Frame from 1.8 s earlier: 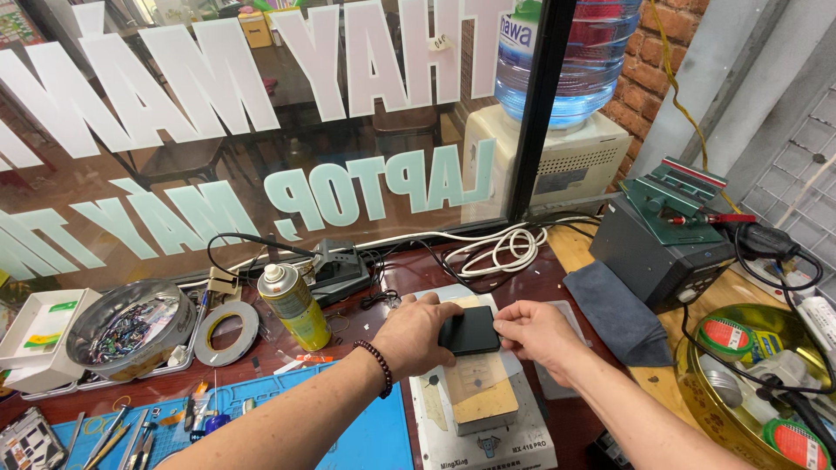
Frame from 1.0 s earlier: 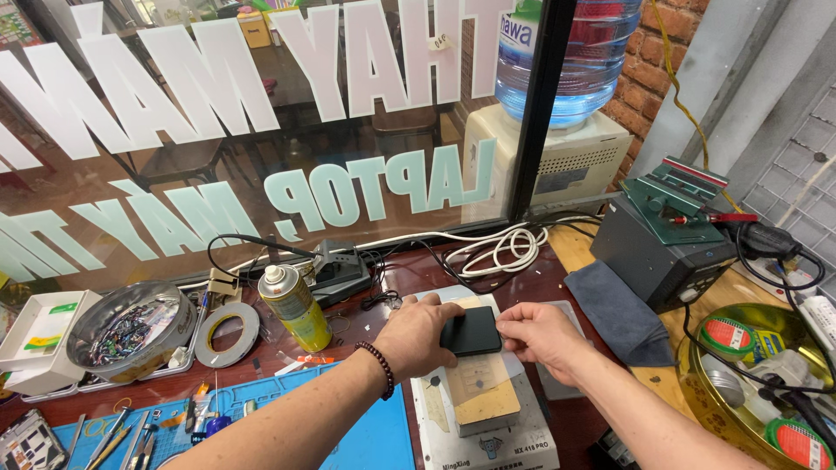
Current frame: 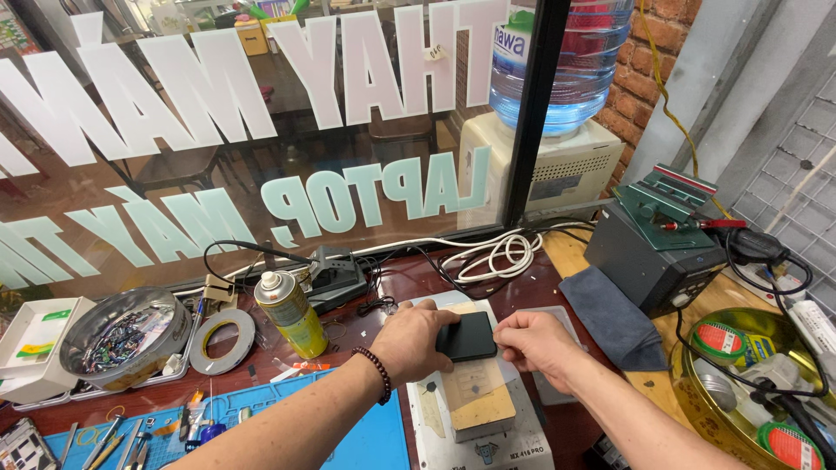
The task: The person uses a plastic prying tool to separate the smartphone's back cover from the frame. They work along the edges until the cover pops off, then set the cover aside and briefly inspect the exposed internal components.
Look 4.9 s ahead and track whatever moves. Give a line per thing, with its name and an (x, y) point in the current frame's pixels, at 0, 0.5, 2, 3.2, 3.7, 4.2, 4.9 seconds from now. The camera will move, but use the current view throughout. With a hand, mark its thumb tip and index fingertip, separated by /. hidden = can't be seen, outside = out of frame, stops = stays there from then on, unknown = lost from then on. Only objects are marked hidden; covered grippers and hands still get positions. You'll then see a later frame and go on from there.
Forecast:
right hand: (496, 336)/(494, 338) (497, 338)/(495, 340) (498, 345)/(498, 349) (499, 345)/(501, 350) (500, 348)/(500, 352) (500, 353)/(500, 357) (500, 357)/(500, 361)

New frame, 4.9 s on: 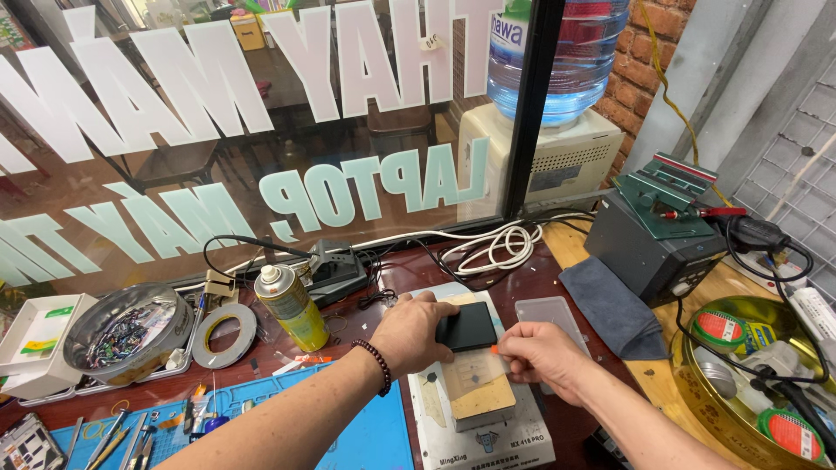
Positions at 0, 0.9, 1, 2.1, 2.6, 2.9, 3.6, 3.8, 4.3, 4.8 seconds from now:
dark phone back cover: (460, 328) (465, 330) (464, 329) (463, 330) (464, 330) (464, 329) (465, 330) (464, 330) (461, 311) (460, 315)
orange plastic pry tool: (495, 349) (540, 328) hidden hidden (499, 311) (500, 310) hidden hidden hidden hidden
left hand: (446, 363)/(453, 312) (450, 359)/(448, 315) (450, 362)/(450, 313) (451, 362)/(450, 314) (453, 361)/(450, 312) (453, 362)/(450, 311) (452, 361)/(450, 312) (452, 362)/(448, 311) (461, 338)/(436, 314) (463, 344)/(438, 304)
right hand: (501, 348)/(501, 352) (541, 332)/(530, 332) (528, 322)/(521, 329) (501, 313)/(499, 325) (502, 310)/(499, 323) (503, 313)/(499, 323) (501, 326)/(505, 336) (501, 327)/(503, 335) (496, 298)/(495, 304) (499, 301)/(494, 305)

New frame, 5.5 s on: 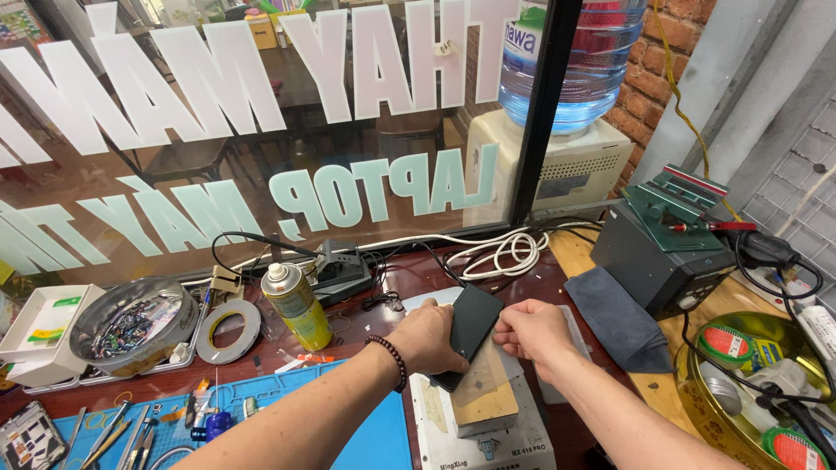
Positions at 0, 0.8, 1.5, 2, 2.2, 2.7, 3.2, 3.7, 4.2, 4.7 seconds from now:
right hand: (503, 316)/(501, 320) (498, 326)/(498, 331) (494, 335)/(494, 341) (489, 344)/(489, 350) (489, 346)/(487, 351) (484, 353)/(483, 362) (482, 357)/(478, 363) (481, 356)/(477, 364) (481, 365)/(474, 371) (473, 371)/(469, 379)

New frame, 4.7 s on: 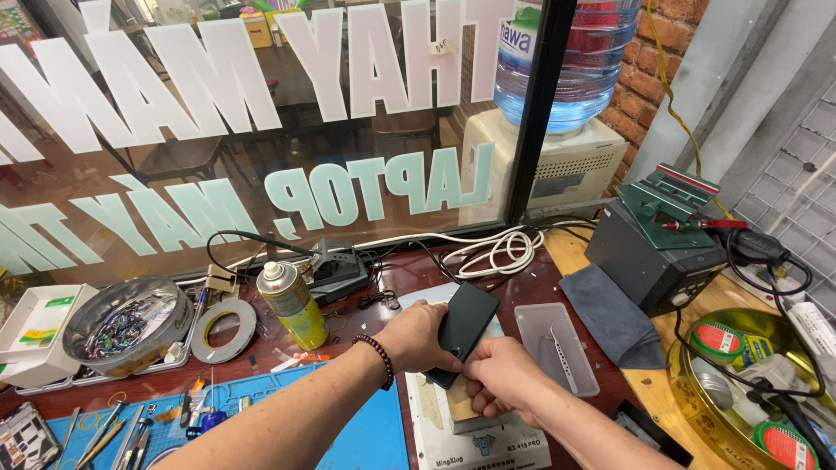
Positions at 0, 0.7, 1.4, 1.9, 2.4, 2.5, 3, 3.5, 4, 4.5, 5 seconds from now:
dark phone back cover: (461, 333) (461, 333) (460, 331) (462, 328) (454, 318) (442, 298) (388, 303) (412, 309) (415, 306) (426, 304) (439, 300)
orange plastic pry tool: hidden hidden hidden hidden (459, 363) (462, 366) (471, 367) (473, 368) (500, 305) (471, 285) (521, 280)
left hand: (456, 374)/(442, 323) (456, 373)/(440, 325) (455, 368)/(441, 322) (467, 367)/(437, 322) (449, 341)/(432, 297) (440, 326)/(426, 293) (356, 297)/(405, 294) (378, 305)/(422, 306) (378, 306)/(425, 305) (394, 303)/(442, 298) (399, 297)/(443, 300)
right hand: (468, 369)/(465, 377) (470, 372)/(466, 379) (455, 388)/(454, 397) (451, 378)/(450, 393) (468, 366)/(466, 374) (471, 368)/(468, 375) (472, 366)/(473, 371) (476, 368)/(477, 372) (498, 294)/(493, 299) (474, 283)/(470, 282) (516, 264)/(494, 263)

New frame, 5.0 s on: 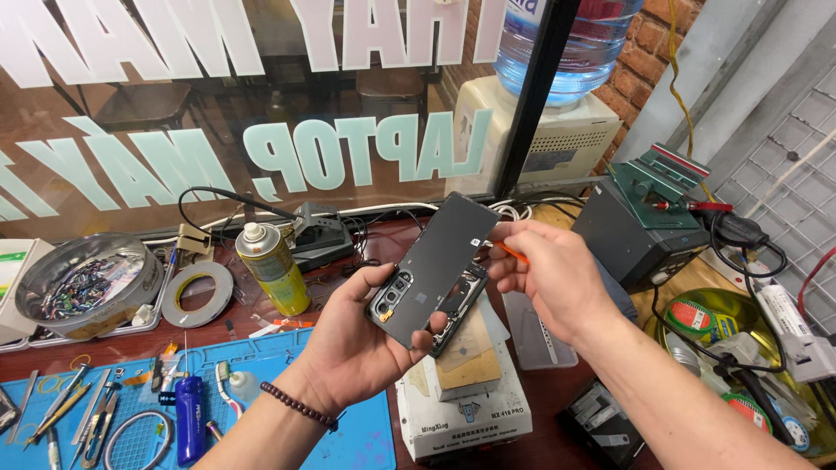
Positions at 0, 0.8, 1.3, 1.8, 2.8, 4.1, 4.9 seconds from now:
smartphone body: (456, 308) (456, 308) (456, 308) (456, 308) (456, 308) (443, 314) (432, 325)
dark phone back cover: (432, 270) (289, 355) (343, 330) (357, 322) stops
orange plastic pry tool: (513, 253) (463, 300) (465, 323) (458, 322) hidden hidden (283, 414)
left hand: (389, 266)/(434, 270) (305, 367)/(297, 361) (353, 330)/(358, 344) (340, 334)/(320, 325) (320, 394)/(307, 393) (375, 307)/(390, 315) (412, 258)/(426, 270)
right hand: (509, 237)/(487, 235) (454, 291)/(449, 284) (461, 315)/(455, 311) (463, 308)/(463, 311) (514, 239)/(506, 250) (499, 310)/(493, 310) (496, 356)/(499, 344)

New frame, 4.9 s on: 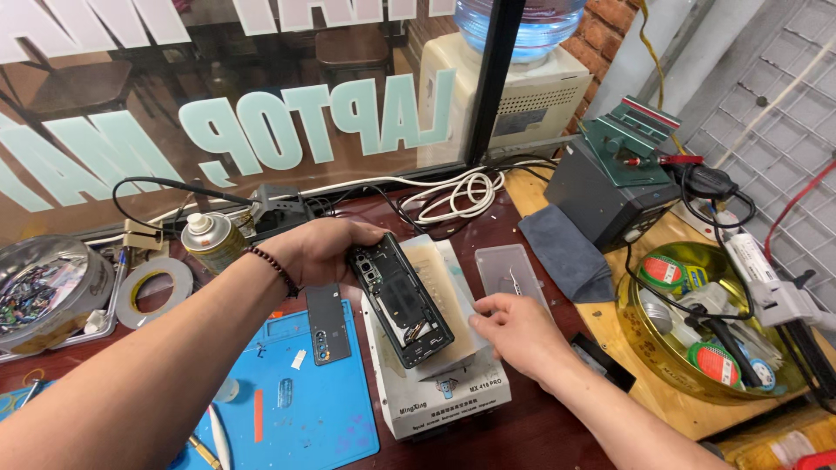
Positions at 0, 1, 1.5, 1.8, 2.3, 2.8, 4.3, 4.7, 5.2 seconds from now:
smartphone body: (400, 300) (427, 297) (426, 297) (425, 294) (428, 292) (427, 292) stops
small gold screwdriver: (204, 452) (204, 452) (204, 452) (204, 452) (204, 452) hidden (254, 313) (320, 354) (324, 356)
translucent white sheet: (441, 303) (396, 309) stops
left hand: (379, 231)/(396, 242) (386, 291)/(387, 300) (410, 312)/(396, 309) (409, 309)/(397, 307) (408, 305)/(399, 305) (202, 423)/(192, 421) (268, 323)/(265, 309) (327, 361)/(325, 355) (334, 355)/(328, 353)
right hand: (473, 323)/(475, 311) (453, 286)/(455, 276) (441, 294)/(441, 276) (443, 291)/(441, 274) (445, 289)/(445, 272) (444, 288)/(444, 272) (442, 287)/(443, 269) (443, 288)/(443, 273) (446, 280)/(446, 266)

